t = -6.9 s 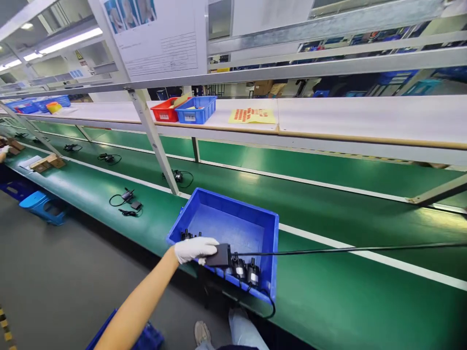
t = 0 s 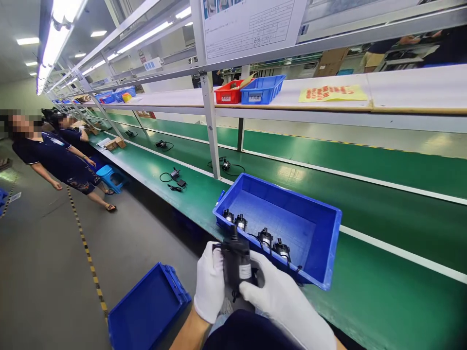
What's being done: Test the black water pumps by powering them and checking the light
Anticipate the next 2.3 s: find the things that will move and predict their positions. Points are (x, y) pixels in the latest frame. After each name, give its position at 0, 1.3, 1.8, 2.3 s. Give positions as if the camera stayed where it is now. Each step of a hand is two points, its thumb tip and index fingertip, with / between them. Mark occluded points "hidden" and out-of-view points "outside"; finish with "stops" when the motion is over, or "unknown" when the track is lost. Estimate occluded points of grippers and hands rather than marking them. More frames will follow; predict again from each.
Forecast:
black water pump with cable and adapter: (237, 264) outside (349, 190) (326, 186)
left hand: (223, 249)/(225, 256) (318, 163)/(323, 162) (317, 186)/(314, 185) (252, 203)/(254, 210)
right hand: (242, 280)/(236, 267) (461, 194)/(458, 196) unknown

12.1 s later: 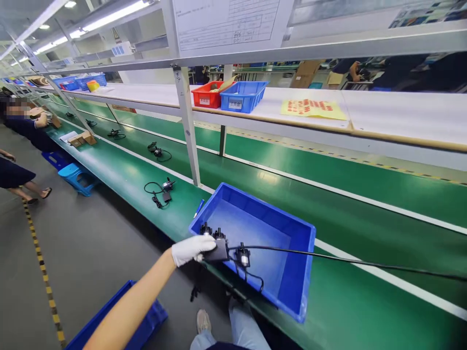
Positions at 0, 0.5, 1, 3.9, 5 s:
black water pump with cable and adapter: (217, 251) (286, 186) (174, 154) stops
black water pump with cable and adapter: (243, 257) (243, 257) (243, 257) (222, 342) outside
left hand: (223, 244)/(218, 254) (263, 159)/(257, 159) (253, 169)/(249, 169) (195, 325)/(225, 321) outside/(206, 312)

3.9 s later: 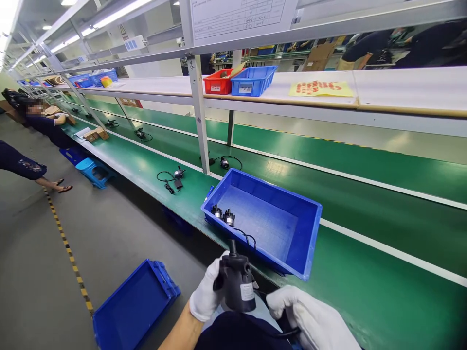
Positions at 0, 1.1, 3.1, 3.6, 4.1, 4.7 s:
black water pump with cable and adapter: (237, 282) (255, 281) (325, 148) (229, 226) (325, 164) (286, 170)
left hand: (218, 259)/(240, 261) (213, 269)/(226, 252) (231, 274)/(236, 293) (212, 234)/(225, 228) (268, 148)/(275, 146) (258, 163)/(257, 164)
right hand: (281, 296)/(274, 317) (267, 248)/(278, 277) (357, 146)/(282, 160) unknown

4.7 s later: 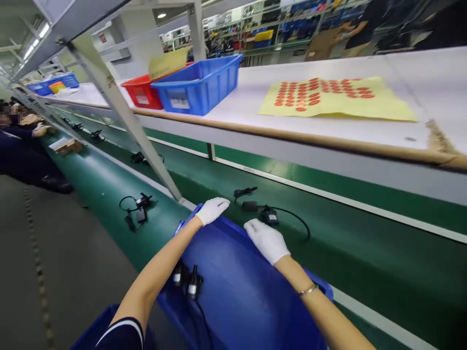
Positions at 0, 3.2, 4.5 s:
black water pump with cable and adapter: (193, 284) outside outside

